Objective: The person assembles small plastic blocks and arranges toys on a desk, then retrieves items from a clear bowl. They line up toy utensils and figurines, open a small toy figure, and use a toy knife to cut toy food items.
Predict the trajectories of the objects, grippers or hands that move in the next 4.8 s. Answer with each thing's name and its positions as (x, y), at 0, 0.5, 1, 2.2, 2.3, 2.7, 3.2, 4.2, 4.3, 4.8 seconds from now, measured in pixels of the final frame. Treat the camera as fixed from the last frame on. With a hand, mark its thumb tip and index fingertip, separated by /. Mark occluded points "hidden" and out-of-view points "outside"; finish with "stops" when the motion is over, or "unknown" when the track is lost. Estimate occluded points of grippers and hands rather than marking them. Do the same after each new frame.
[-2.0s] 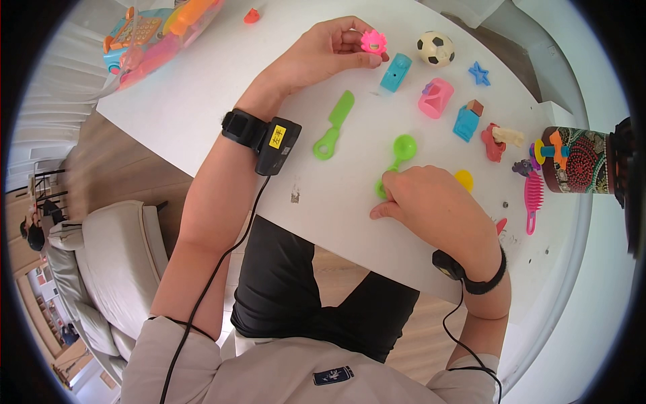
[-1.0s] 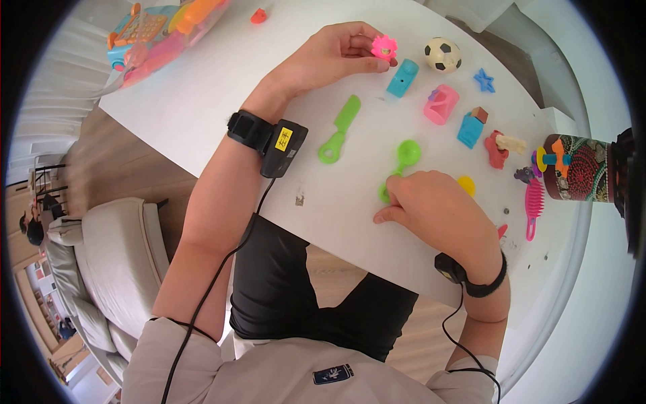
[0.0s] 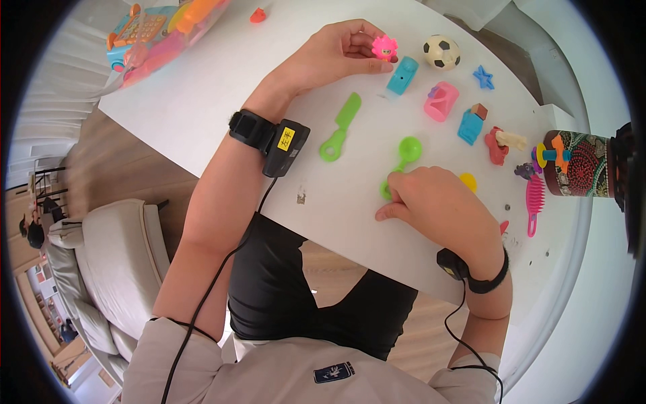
pink toy figure: (385, 48) (381, 47) (384, 48) (384, 47) (384, 47) (383, 48) (383, 51) (368, 27) (373, 22) (490, 80)
left hand: (385, 66)/(389, 49) (384, 67)/(387, 51) (384, 67)/(388, 51) (387, 67)/(390, 49) (386, 67)/(390, 49) (384, 67)/(390, 50) (383, 69)/(390, 48) (376, 33)/(383, 25) (371, 21)/(386, 20) (490, 106)/(496, 85)
right hand: (385, 216)/(405, 204) (384, 216)/(405, 203) (385, 215)/(405, 202) (384, 216)/(404, 204) (383, 216)/(404, 204) (383, 216)/(404, 204) (383, 216)/(405, 204) (386, 216)/(407, 203) (387, 216)/(409, 204) (492, 150)/(512, 121)

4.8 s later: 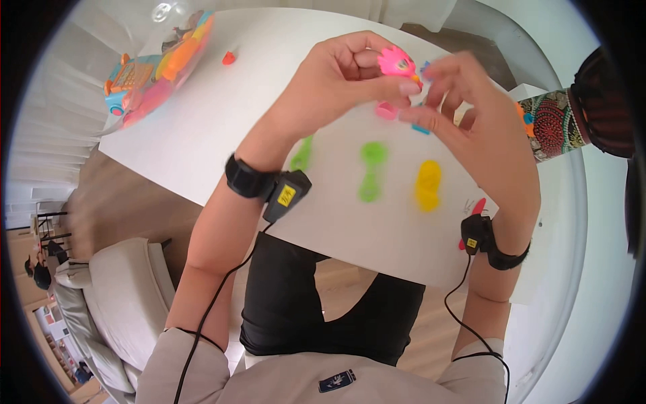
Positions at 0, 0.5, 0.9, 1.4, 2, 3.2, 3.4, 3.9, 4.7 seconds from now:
pink toy figure: (398, 65) (429, 82) (418, 80) (416, 88) (418, 94) (406, 80) (406, 78) (395, 78) (398, 79)
left hand: (401, 85)/(408, 68) (423, 104)/(429, 70) (410, 105)/(418, 71) (400, 105)/(408, 78) (401, 109)/(409, 85) (394, 96)/(399, 68) (394, 95)/(398, 65) (387, 93)/(387, 63) (389, 94)/(392, 63)
right hand: (413, 121)/(425, 90) (442, 103)/(438, 74) (433, 99)/(424, 73) (433, 100)/(422, 80) (437, 111)/(423, 85) (425, 93)/(414, 71) (423, 91)/(411, 70) (413, 96)/(403, 70) (417, 95)/(407, 69)

